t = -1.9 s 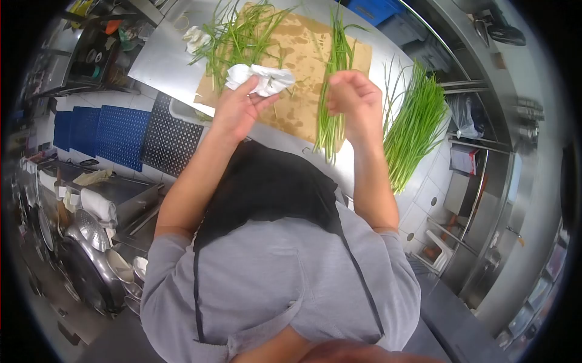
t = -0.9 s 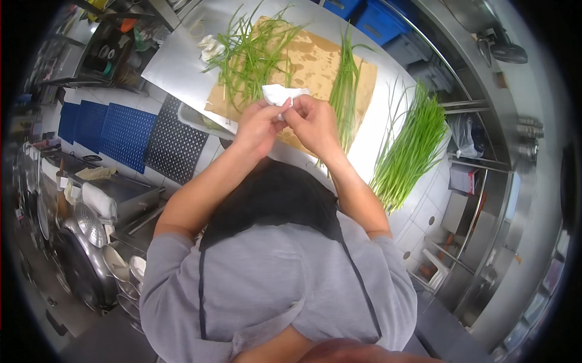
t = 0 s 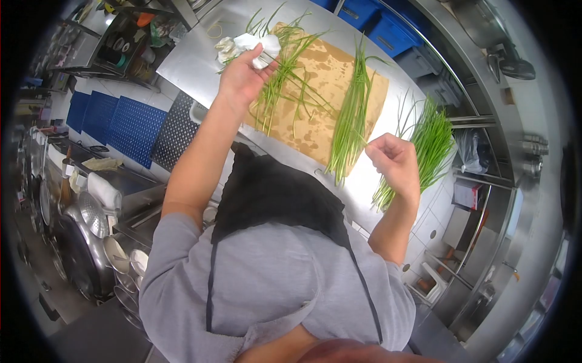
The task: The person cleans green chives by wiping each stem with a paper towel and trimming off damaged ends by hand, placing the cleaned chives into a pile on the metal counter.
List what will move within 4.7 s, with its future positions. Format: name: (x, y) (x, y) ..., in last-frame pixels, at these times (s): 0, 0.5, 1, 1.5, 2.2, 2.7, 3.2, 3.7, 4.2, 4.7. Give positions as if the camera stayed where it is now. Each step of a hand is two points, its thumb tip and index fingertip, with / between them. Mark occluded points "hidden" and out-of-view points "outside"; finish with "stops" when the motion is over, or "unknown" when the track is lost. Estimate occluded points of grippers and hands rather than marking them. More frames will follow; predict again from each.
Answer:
white paper towel: (259, 48) (226, 39) (256, 58) (282, 81) (279, 96) (278, 100) (282, 104) (297, 118) (332, 121) (304, 109)
green chive stem: (320, 102) (398, 139) (440, 166) hidden hidden hidden hidden hidden hidden hidden
green chive stem: hidden hidden hidden hidden (360, 120) (360, 118) (355, 117) (368, 112) (359, 123) (350, 116)
left hand: (260, 45)/(262, 43) (226, 43)/(233, 41) (245, 53)/(255, 49) (271, 73)/(280, 69) (271, 87)/(278, 83) (270, 91)/(276, 87) (273, 96)/(282, 92) (295, 118)/(307, 105) (357, 117)/(351, 117) (322, 101)/(316, 97)
right hand: (369, 149)/(370, 152) (412, 159)/(411, 165) (425, 189)/(424, 191) (370, 166)/(371, 167) (359, 151)/(358, 151) (374, 147)/(368, 146) (364, 156)/(365, 157) (371, 139)/(371, 142) (360, 150)/(358, 153) (352, 146)/(352, 147)

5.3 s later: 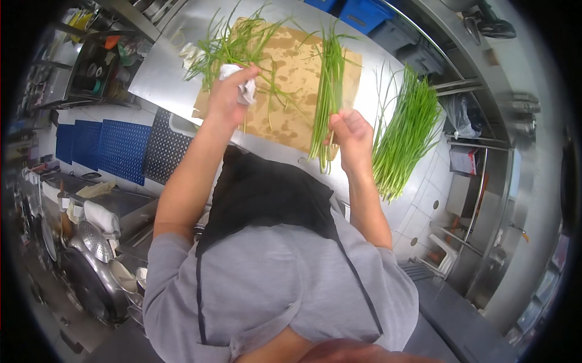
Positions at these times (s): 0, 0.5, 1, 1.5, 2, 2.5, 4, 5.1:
white paper towel: (240, 83) (228, 70) (280, 96) (272, 98) (276, 100) (269, 65) (197, 41) (241, 91)
green chive stem: (335, 85) (347, 84) (270, 82) (265, 80) (255, 81) (283, 91) (450, 120) hidden
left hand: (253, 67)/(251, 64) (227, 45)/(234, 53) (261, 80)/(281, 82) (261, 100)/(270, 89) (275, 103)/(278, 98) (263, 63)/(270, 56) (195, 40)/(201, 34) (228, 87)/(237, 80)
right hand: (334, 115)/(333, 116) (346, 110)/(345, 109) (279, 114)/(280, 115) (279, 113)/(281, 115) (278, 119)/(281, 121) (316, 127)/(318, 127) (443, 145)/(442, 146) (325, 145)/(325, 145)

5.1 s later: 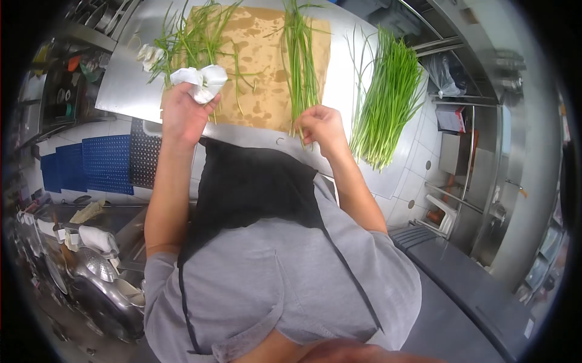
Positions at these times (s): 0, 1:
white paper towel: (202, 82) (232, 89)
green chive stem: (298, 86) (306, 73)
left hand: (188, 81)/(196, 71) (220, 87)/(228, 77)
right hand: (302, 121)/(302, 121) (318, 105)/(315, 105)

